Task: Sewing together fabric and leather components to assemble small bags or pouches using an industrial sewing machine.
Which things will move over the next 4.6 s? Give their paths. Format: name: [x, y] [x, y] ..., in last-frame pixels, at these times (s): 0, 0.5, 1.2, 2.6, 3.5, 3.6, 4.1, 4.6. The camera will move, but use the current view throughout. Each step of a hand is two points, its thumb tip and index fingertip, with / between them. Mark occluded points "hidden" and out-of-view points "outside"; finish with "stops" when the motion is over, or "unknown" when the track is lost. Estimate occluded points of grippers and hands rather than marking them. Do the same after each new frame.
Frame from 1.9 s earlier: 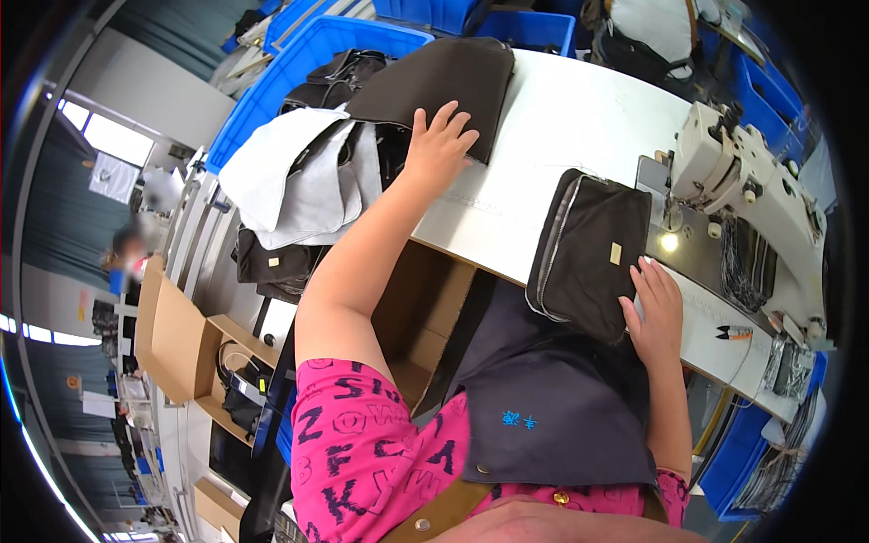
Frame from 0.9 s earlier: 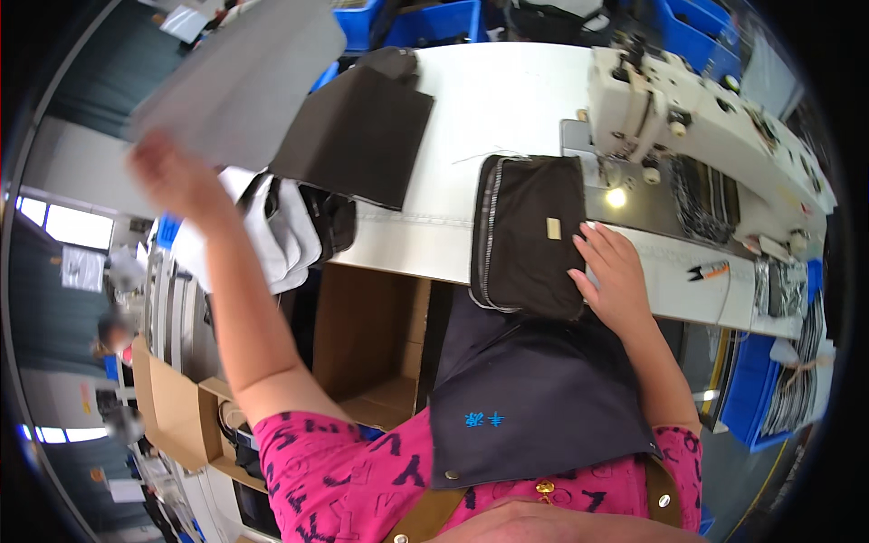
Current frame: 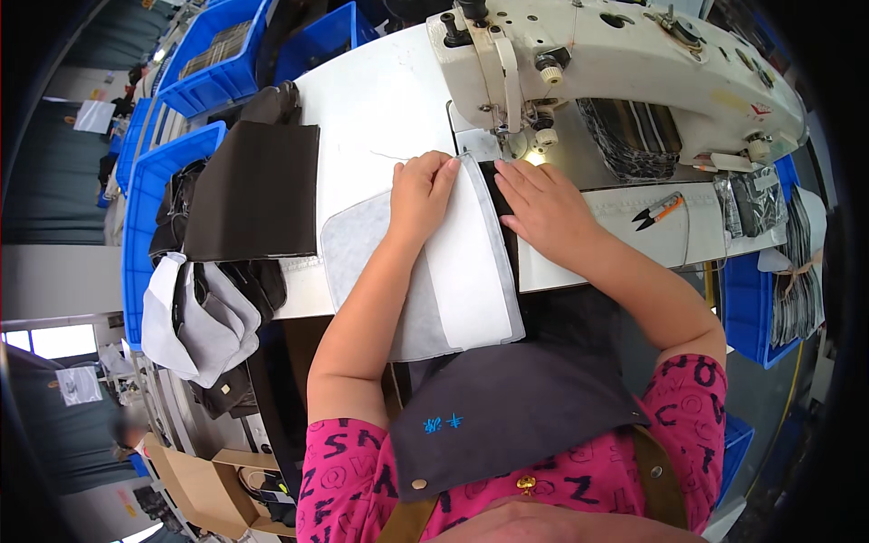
dark zippered pouch with gold label: [500, 217] hidden hidden hidden hidden hidden hidden [490, 282]
brown leather flap with white backing: [428, 265] [441, 255] [443, 249] [442, 239] [443, 239] [443, 240] [439, 225] [442, 215]
left hand: [453, 162]/[450, 170] [485, 168]/[478, 169] [488, 172]/[478, 173] [490, 151]/[484, 148] [490, 146]/[484, 143] [491, 147]/[483, 142] [502, 327]/[513, 256] [453, 274]/[468, 235]
right hand: [510, 217]/[502, 186] [521, 225]/[509, 189] [525, 235]/[504, 189] [531, 210]/[510, 168] [531, 208]/[511, 166] [531, 208]/[511, 166] [530, 240]/[512, 196] [515, 234]/[512, 199]

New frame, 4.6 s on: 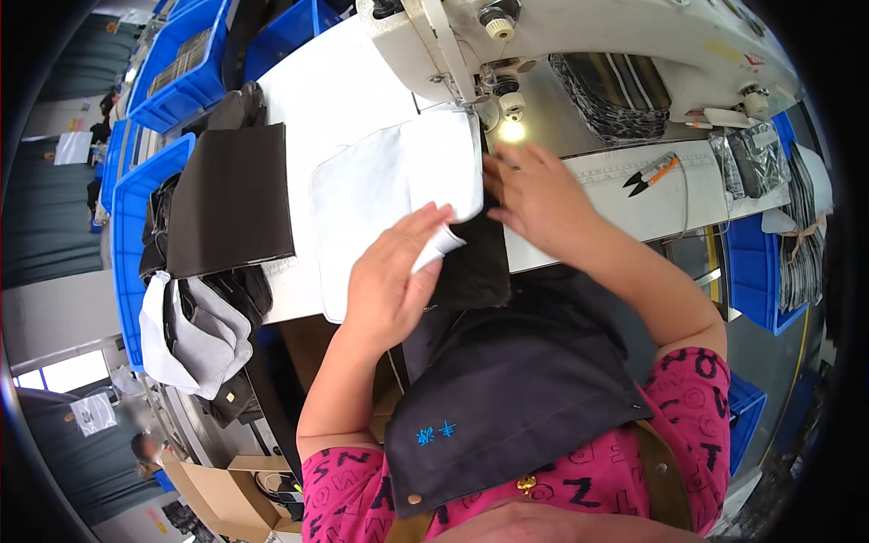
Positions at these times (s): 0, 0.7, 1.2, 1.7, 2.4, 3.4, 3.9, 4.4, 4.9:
dark zippered pouch with gold label: [475, 265] [494, 297] [496, 284] [498, 287] [500, 269] [481, 184] [471, 150] hidden hidden
brown leather flap with white backing: [401, 204] [410, 218] [408, 211] [407, 209] [405, 192] [386, 137] [377, 108] stops
left hand: [429, 262]/[441, 219] [470, 289]/[493, 249] [475, 280]/[495, 237] [481, 282]/[500, 244] [481, 266]/[501, 232] [460, 180]/[480, 158] [454, 149]/[472, 129] [463, 158]/[475, 145] [464, 159]/[473, 150]
right hand: [496, 210]/[489, 174] [515, 297]/[510, 285] [517, 284]/[511, 272] [518, 287]/[514, 276] [520, 280]/[514, 261] [504, 212]/[494, 178] [499, 175]/[486, 146] [510, 143]/[504, 138] [511, 154]/[489, 149]

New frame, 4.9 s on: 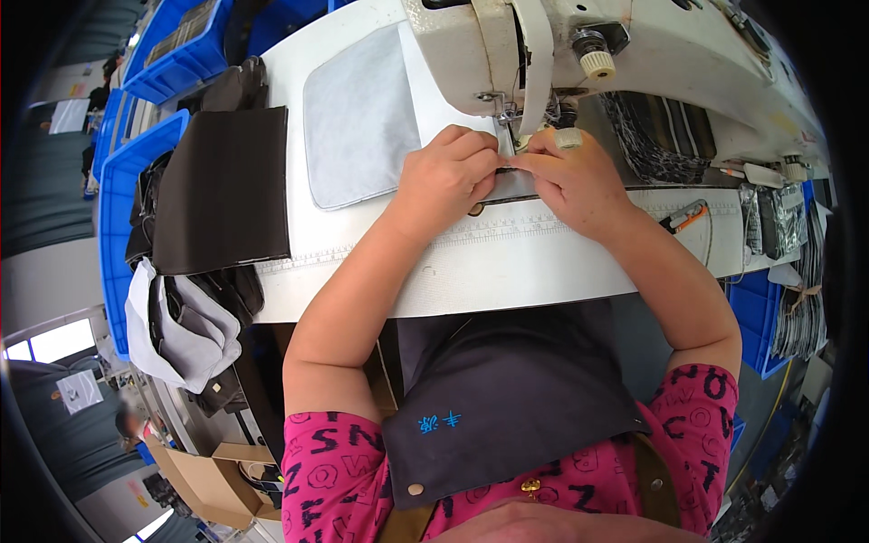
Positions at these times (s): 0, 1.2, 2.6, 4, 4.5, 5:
brown leather flap with white backing: [396, 109] [392, 95] [384, 88] [106, 291] [136, 319] [136, 319]
dark zippered pouch with gold label: [217, 394] [217, 394] [217, 394] [217, 394] [217, 394] [223, 365]
left hand: [486, 172]/[498, 165] [472, 151]/[495, 136] [468, 141]/[477, 113] [131, 321]/[118, 315] [150, 400]/[155, 397] [225, 379]/[236, 381]
right hand: [538, 173]/[514, 164] [540, 167]/[516, 144] [539, 166]/[520, 147] [546, 150]/[527, 133] [551, 141]/[530, 122] [558, 135]/[540, 117]

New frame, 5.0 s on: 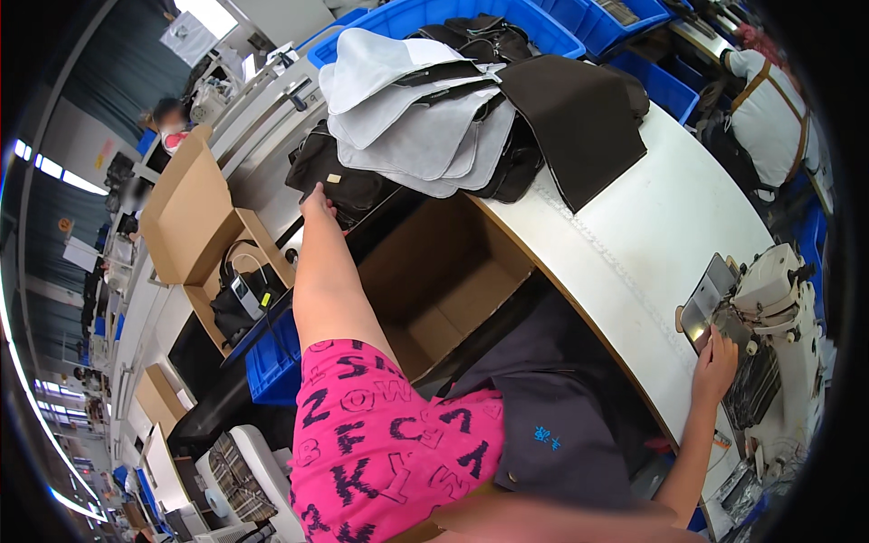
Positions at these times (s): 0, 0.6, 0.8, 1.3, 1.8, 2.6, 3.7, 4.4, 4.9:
dark zippered pouch with gold label: [337, 174] [276, 112] [418, 41] [642, 296] [609, 309] [625, 317] stops
brown leather flap with white backing: [576, 125] [576, 125] [576, 125] [576, 125] [576, 125] [576, 125] [577, 113] [568, 26] [619, 275]
left hand: [320, 181]/[320, 194] [237, 93]/[251, 97] [360, 30]/[373, 23] [596, 437]/[608, 437] [642, 318]/[654, 291] [578, 179]/[575, 170] [572, 177]/[573, 174] outside [704, 271]/[703, 231]
right hand: [712, 343]/[715, 325] [711, 342]/[715, 326] [703, 344]/[705, 331] [670, 346]/[689, 327] [652, 342]/[676, 315] [662, 351]/[687, 323] unknown

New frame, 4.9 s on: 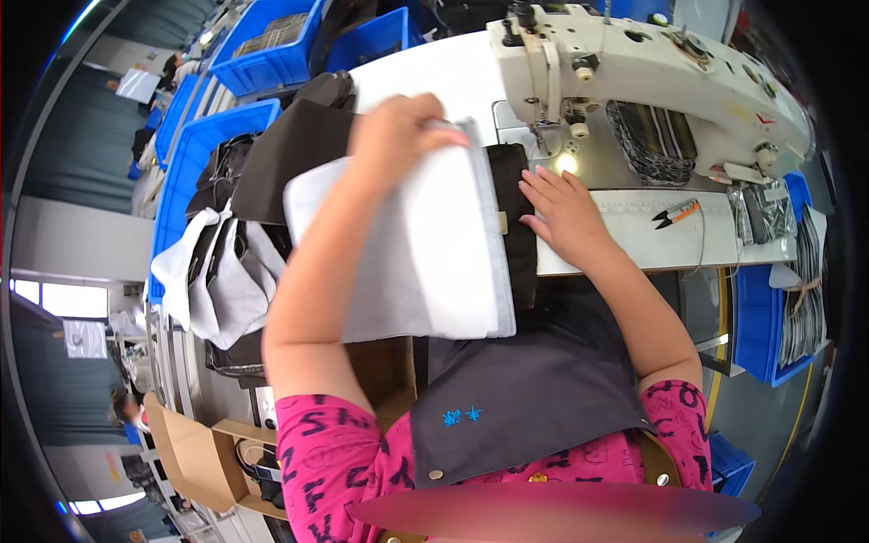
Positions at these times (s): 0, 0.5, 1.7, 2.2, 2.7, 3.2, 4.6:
brown leather flap with white backing: [407, 238] [449, 247] [462, 232] [463, 231] [475, 225] [476, 225] [480, 209]
left hand: [464, 146]/[432, 121] [516, 177]/[497, 174] [520, 162]/[511, 162] [521, 163]/[512, 162] [525, 149]/[521, 147] [527, 143]/[523, 138] [535, 325]/[554, 248]
right hand: [525, 219]/[525, 184] [535, 235]/[535, 175] [541, 232]/[533, 187] [545, 232]/[534, 180] [560, 212]/[544, 167] [562, 204]/[546, 162] [561, 258]/[549, 214]

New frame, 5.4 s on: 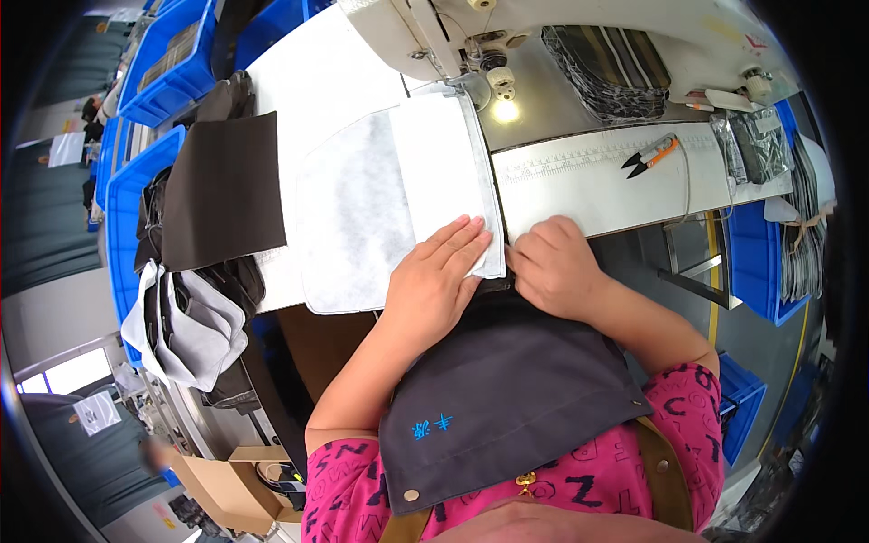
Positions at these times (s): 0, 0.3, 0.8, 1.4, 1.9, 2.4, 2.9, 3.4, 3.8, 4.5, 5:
dark zippered pouch with gold label: [496, 284] [496, 277] [496, 265] [495, 252] [485, 205] [476, 163] hidden hidden hidden hidden hidden
brown leather flap with white backing: [401, 204] [402, 205] [403, 206] [394, 175] [384, 144] [376, 117] [366, 94] [367, 96] [367, 95] [366, 91] [355, 81]
left hand: [463, 276]/[491, 236] [471, 275]/[492, 235] [475, 281]/[504, 240] [473, 247]/[499, 204] [463, 201]/[488, 165] [455, 161]/[477, 128] [450, 130]/[465, 108] [459, 140]/[467, 130] [458, 140]/[464, 131] [451, 132]/[462, 123] [436, 107]/[453, 99]
right hand: [518, 274]/[510, 257] [520, 282]/[516, 269] [523, 293]/[524, 284] [517, 264]/[510, 245] [509, 223]/[497, 199] [500, 183]/[488, 160] [495, 145]/[482, 128] [507, 123]/[488, 116] [508, 138]/[482, 127] [506, 136]/[488, 123] [507, 131]/[481, 111]

